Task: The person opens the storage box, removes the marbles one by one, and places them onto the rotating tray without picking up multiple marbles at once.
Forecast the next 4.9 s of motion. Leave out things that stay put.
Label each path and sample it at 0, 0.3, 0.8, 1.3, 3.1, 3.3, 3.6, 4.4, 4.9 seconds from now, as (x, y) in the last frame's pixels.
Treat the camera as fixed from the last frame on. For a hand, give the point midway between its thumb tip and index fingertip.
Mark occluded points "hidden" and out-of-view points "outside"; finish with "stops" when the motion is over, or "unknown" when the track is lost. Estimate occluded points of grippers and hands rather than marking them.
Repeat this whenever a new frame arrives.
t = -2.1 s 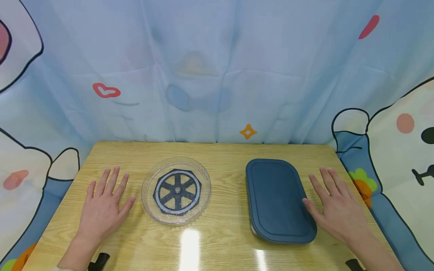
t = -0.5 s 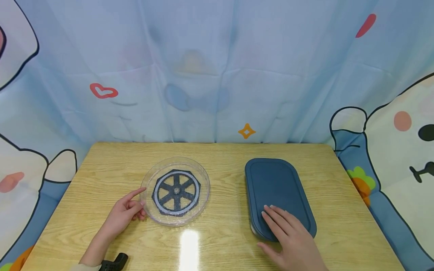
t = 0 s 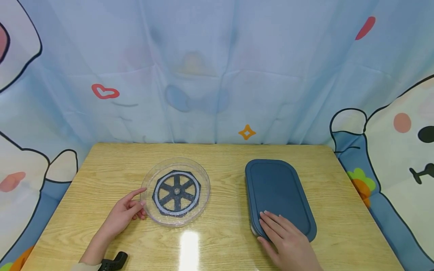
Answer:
dark blue box lid: (279, 200) (280, 200) (283, 198) (305, 181) hidden (333, 208) stops
right hand: (268, 226) (270, 227) (276, 228) (349, 194) unknown

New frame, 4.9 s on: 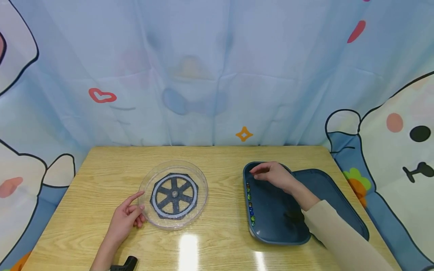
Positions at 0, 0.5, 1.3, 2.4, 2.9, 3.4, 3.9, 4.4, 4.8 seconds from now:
clear glass marble with pale swirl: hidden hidden (248, 183) (255, 173) (247, 167) (221, 164) (195, 176) (188, 189) (148, 216)
right hand: (264, 173) (260, 180) (258, 181) (265, 172) (257, 167) (232, 164) (207, 175) (201, 187) (205, 184)

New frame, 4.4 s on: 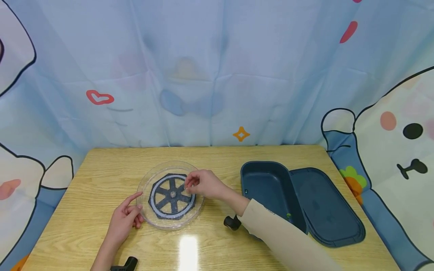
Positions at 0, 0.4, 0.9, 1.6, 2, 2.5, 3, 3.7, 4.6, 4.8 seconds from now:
clear glass marble with pale swirl: (186, 189) (147, 217) stops
clear glass marble with dark green swirl: hidden hidden hidden (246, 193) (246, 193) (246, 191) (248, 184) (234, 175) (185, 189) (181, 191)
right hand: (199, 187) (203, 184) (227, 169) (258, 181) (257, 188) (257, 189) (258, 182) (244, 176) (200, 188) (195, 191)

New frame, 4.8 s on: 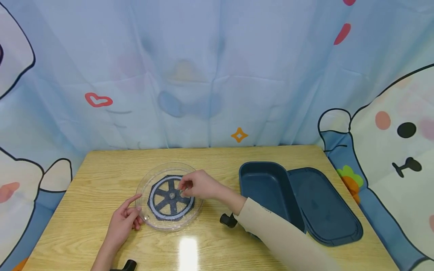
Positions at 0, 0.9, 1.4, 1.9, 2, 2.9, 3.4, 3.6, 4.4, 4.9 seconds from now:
clear glass marble with dark green swirl: (180, 192) (177, 207) (174, 217) stops
yellow-green glass marble: (246, 200) (246, 200) (246, 200) (246, 200) (246, 200) (246, 200) (248, 200) (248, 199) (250, 191) (244, 181)
right hand: (194, 192) (196, 190) (217, 173) (250, 168) (253, 171) (259, 197) (258, 198) (258, 198) (260, 189) (254, 181)

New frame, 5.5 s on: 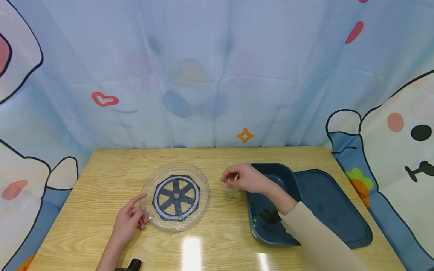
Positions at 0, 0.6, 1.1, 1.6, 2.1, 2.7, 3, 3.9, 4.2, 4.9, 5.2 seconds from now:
yellow-green glass marble: (222, 182) (197, 195) (193, 204) (180, 224) stops
clear glass marble with amber swirl: (252, 206) (252, 206) (252, 206) (252, 206) (252, 206) (252, 206) (252, 206) (255, 206) (256, 203) (258, 192) (254, 187)
right hand: (235, 182) (210, 194) (204, 202) (210, 193) (242, 179) (264, 192) (265, 200) (265, 204) (265, 201) (268, 190) (263, 187)

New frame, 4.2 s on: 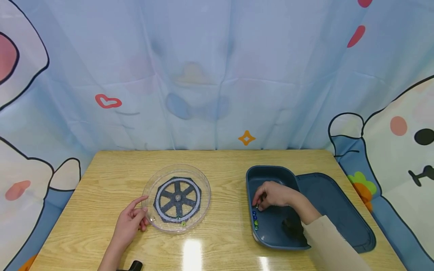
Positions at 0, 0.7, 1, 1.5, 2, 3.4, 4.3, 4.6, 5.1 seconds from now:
clear glass marble with amber swirl: (257, 206) (260, 195) (255, 190) (240, 187) (214, 187) (190, 220) stops
right hand: (267, 204) (269, 193) (264, 189) (250, 186) (227, 186) (206, 200) (244, 187) (260, 191) (267, 206)

